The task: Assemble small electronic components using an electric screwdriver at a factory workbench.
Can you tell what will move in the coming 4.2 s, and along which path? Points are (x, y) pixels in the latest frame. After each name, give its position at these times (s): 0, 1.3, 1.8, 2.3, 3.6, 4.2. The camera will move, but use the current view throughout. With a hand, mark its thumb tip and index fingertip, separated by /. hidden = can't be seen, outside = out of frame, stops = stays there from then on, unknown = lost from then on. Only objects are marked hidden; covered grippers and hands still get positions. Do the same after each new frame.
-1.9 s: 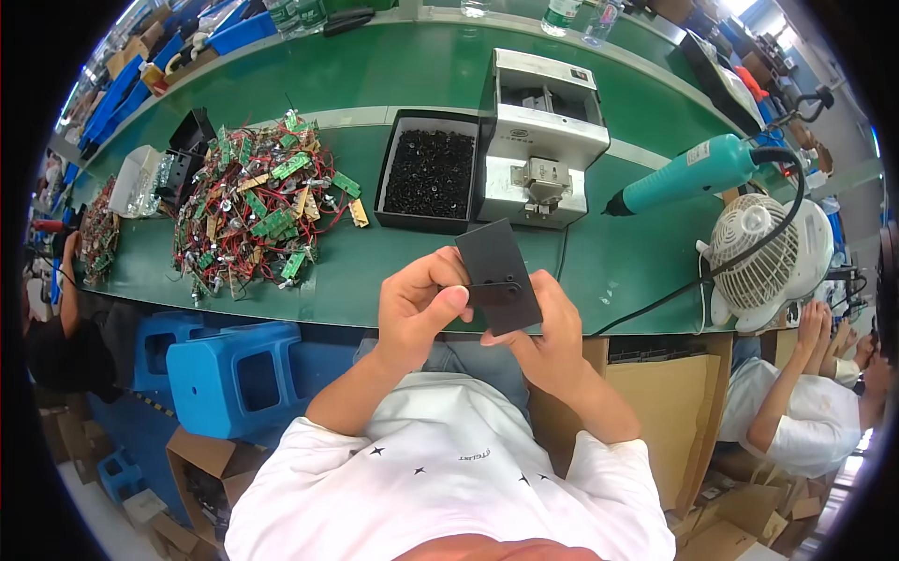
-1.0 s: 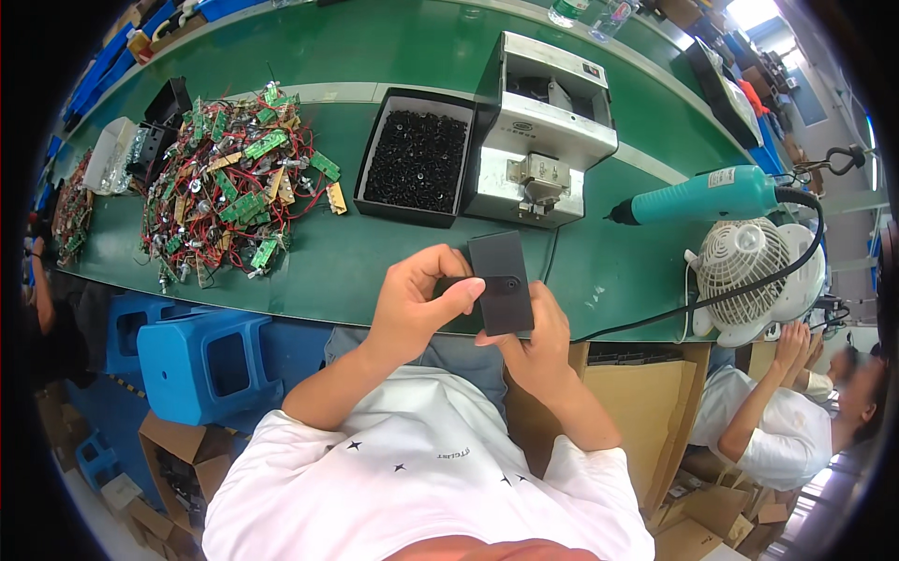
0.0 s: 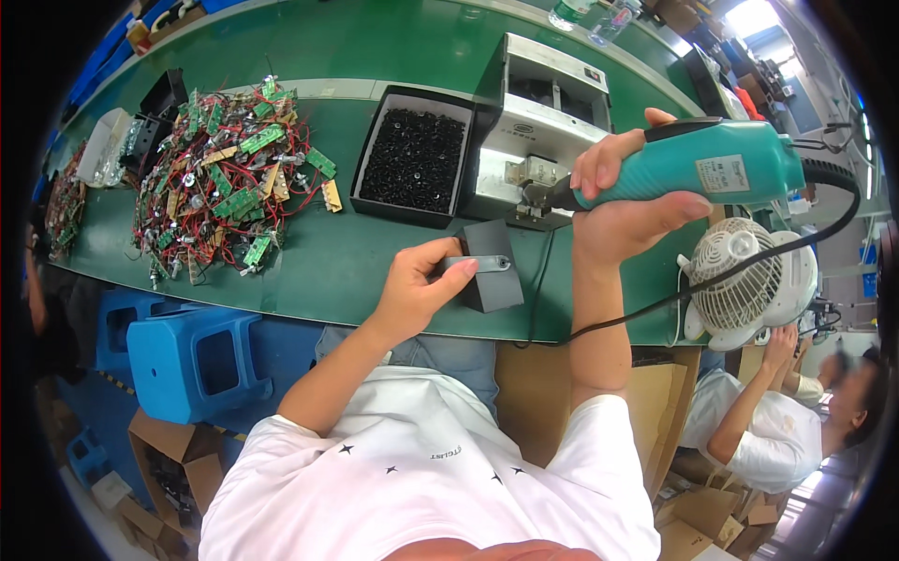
teal electric screwdriver: (681, 171) (688, 222) (670, 210) (699, 318) (695, 198) (695, 198)
black plastic housing with bracket: (490, 265) (492, 266) (493, 271) (494, 261) (235, 63) (235, 63)
left hand: (469, 268)/(460, 279) (471, 271)/(459, 282) (472, 276)/(461, 285) (486, 276)/(469, 237) (460, 288)/(472, 274) (444, 282)/(443, 278)
right hand: (727, 222)/(635, 103) (761, 302)/(662, 127) (740, 290)/(613, 139) (733, 415)/(694, 251) (660, 143)/(656, 135) (601, 157)/(604, 157)

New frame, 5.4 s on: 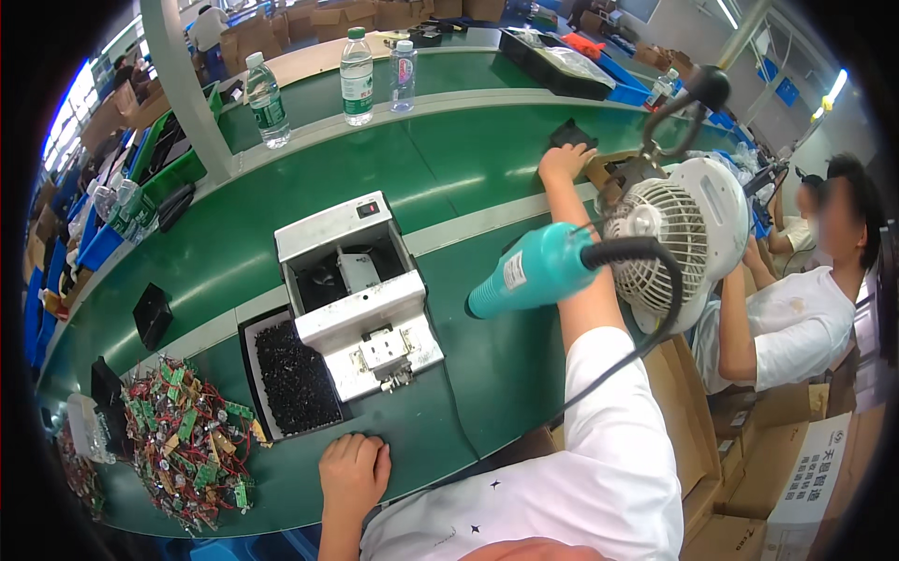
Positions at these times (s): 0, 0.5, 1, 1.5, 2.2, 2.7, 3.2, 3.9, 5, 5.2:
teal electric screwdriver: (534, 271) (534, 271) (534, 271) (534, 271) (529, 317) (444, 303) (482, 388) (449, 422) (459, 228) (462, 222)
black plastic housing with bracket: (570, 137) (667, 268) (457, 451) (418, 436) (403, 435) hidden hidden (410, 435) (230, 255) (218, 301)
left hand: (382, 450)/(379, 449) (439, 501)/(442, 491) (385, 481)/(389, 474) (393, 466)/(389, 475) (393, 448)/(380, 462) unknown
right hand: (556, 157)/(564, 156) (651, 329)/(675, 316) (471, 477)/(473, 483) (434, 471)/(437, 468) (581, 380)/(442, 246) (483, 366)/(382, 236) (568, 405)/(367, 311) (449, 432)/(325, 418) (437, 261)/(492, 210) (446, 256)/(498, 209)

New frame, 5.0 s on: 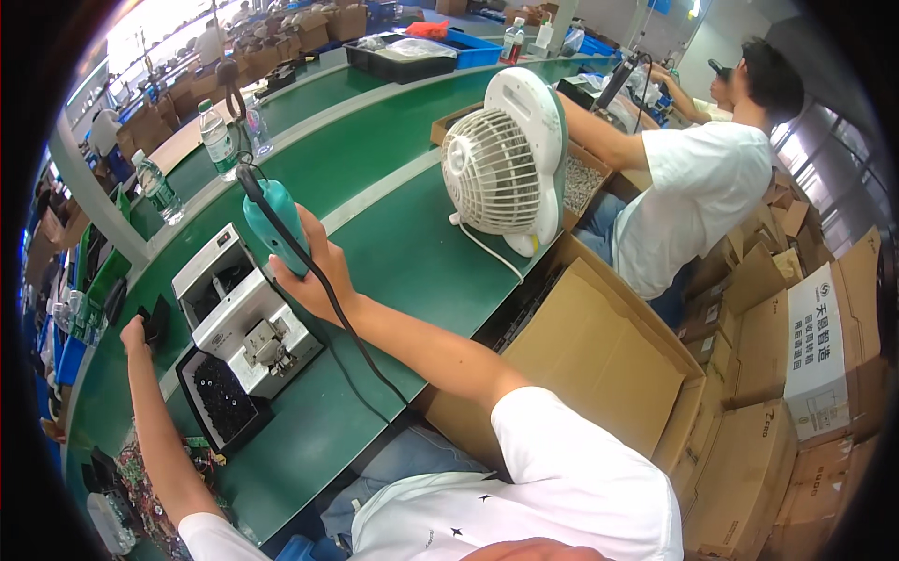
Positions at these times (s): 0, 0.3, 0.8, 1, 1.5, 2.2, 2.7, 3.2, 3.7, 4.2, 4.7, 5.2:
teal electric screwdriver: (278, 229) (283, 223) (291, 227) (301, 226) (297, 222) (291, 225) (288, 224) (282, 232) (293, 235) (297, 256) stops
black plastic housing with bracket: hidden hidden (408, 70) (408, 70) (408, 70) (408, 70) (408, 70) (408, 70) (408, 70) (408, 70) (408, 70) (348, 142)
left hand: (124, 298)/(120, 305) (83, 266)/(82, 259) unknown
right hand: (277, 261)/(294, 204) (285, 255)/(304, 201) (284, 264)/(298, 219) (288, 262)/(301, 221) (286, 257)/(304, 215) (283, 258)/(301, 215) (282, 259)/(299, 216) (278, 265)/(293, 220) (281, 275)/(296, 222) (297, 244)/(285, 200) (317, 205)/(304, 207) (351, 154)/(367, 126)

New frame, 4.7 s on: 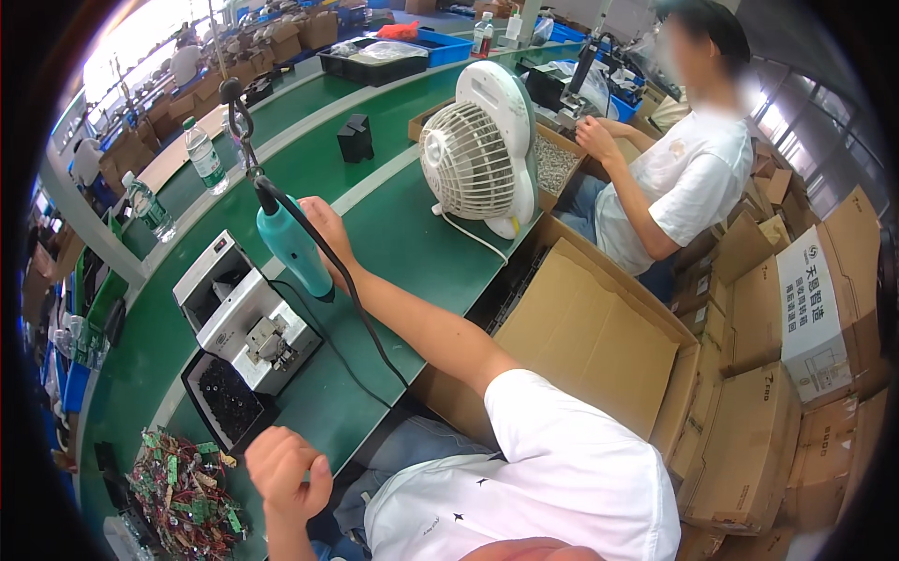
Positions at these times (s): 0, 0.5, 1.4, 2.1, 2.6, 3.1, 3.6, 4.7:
teal electric screwdriver: (294, 248) (294, 248) (294, 248) (294, 248) (294, 248) (294, 248) (262, 271) (213, 358)
black plastic housing with bracket: (355, 137) (336, 145) (322, 424) (247, 426) (268, 419) (277, 434) (291, 420) (300, 414)
left hand: (324, 455)/(319, 465) (337, 426)/(333, 443) (387, 481)/(318, 422) (278, 463)/(278, 425) (286, 452)/(293, 457) (292, 447)/(299, 457) (302, 438)/(306, 446) (304, 433)/(306, 440)
right hand: (307, 207)/(294, 210) (335, 158)/(348, 130) (361, 467)/(349, 448) (311, 448)/(283, 421) (325, 428)/(315, 431) (330, 420)/(317, 410) (282, 271)/(233, 253) (271, 312)/(189, 297)

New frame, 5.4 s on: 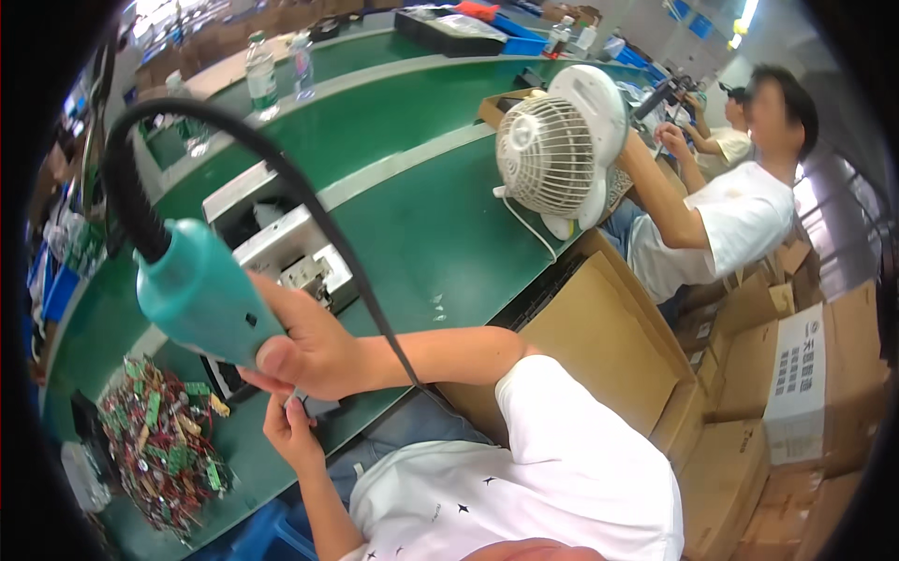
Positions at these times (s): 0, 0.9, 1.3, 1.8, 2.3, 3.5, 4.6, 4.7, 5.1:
teal electric screwdriver: (214, 306) (369, 157) (363, 166) (394, 192) stops
black plastic housing with bracket: (317, 403) (177, 234) (153, 264) stops
black plastic housing with bracket: hidden (529, 79) (529, 79) (529, 79) (529, 79) (529, 79) (427, 344) (370, 357) (339, 411)
left hand: (301, 399)/(288, 382) (132, 220)/(143, 219) (125, 221)/(122, 206) (355, 407)/(345, 417) (353, 392)/(342, 413) (357, 394)/(348, 410) (427, 424)/(394, 392) (391, 430)/(369, 405) (318, 475)/(339, 457)
right hand: (270, 350)/(214, 315) (350, 196)/(386, 142) (371, 191)/(392, 141) (366, 176)/(368, 165) (369, 190)/(371, 180) (381, 158)/(381, 141) (434, 398)/(409, 373) (409, 402)/(387, 381) (343, 455)/(342, 409)

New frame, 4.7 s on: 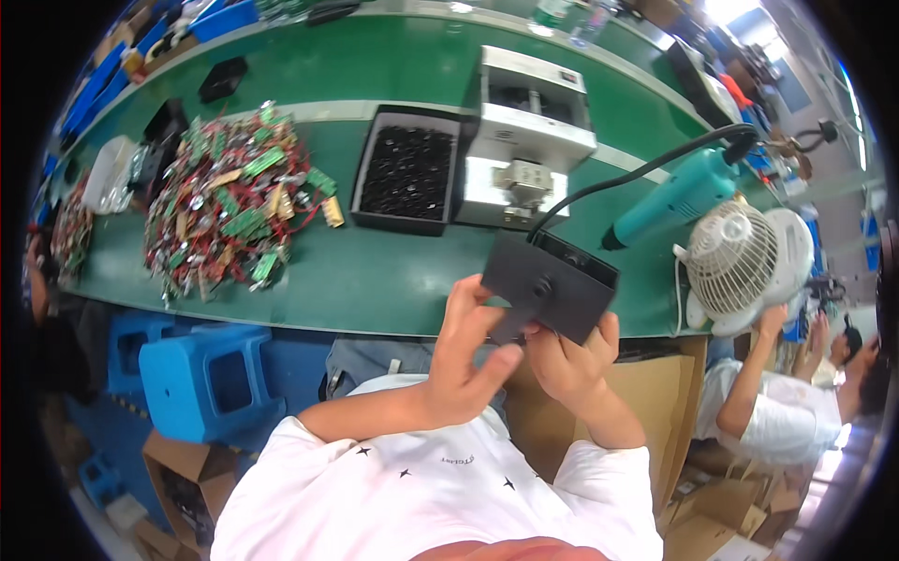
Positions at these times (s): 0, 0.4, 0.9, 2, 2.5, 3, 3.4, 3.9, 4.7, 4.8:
teal electric screwdriver: (674, 196) (674, 196) (674, 196) (674, 196) (663, 163) (639, 144) (678, 215) (665, 226) (689, 249) (692, 252)
black plastic housing with bracket: (549, 286) (498, 310) (509, 321) (492, 279) (493, 277) (492, 278) (491, 279) (492, 279) (502, 311) (502, 311)
left hand: (529, 359)/(525, 324) (440, 349)/(471, 347) (465, 335)/(489, 344) (470, 296)/(475, 299) (471, 290)/(471, 292) (473, 294)/(466, 298) (474, 294)/(466, 298) (475, 293)/(467, 297) (539, 310)/(539, 280) (545, 316)/(547, 292)
right hand: (528, 346)/(537, 316) (497, 351)/(533, 311) (479, 390)/(509, 348) (741, 264)/(738, 210) (735, 227)/(627, 105) (712, 182)/(594, 89) (773, 261)/(666, 111) (764, 283)/(650, 122) (772, 231)/(754, 171) (775, 237)/(758, 176)

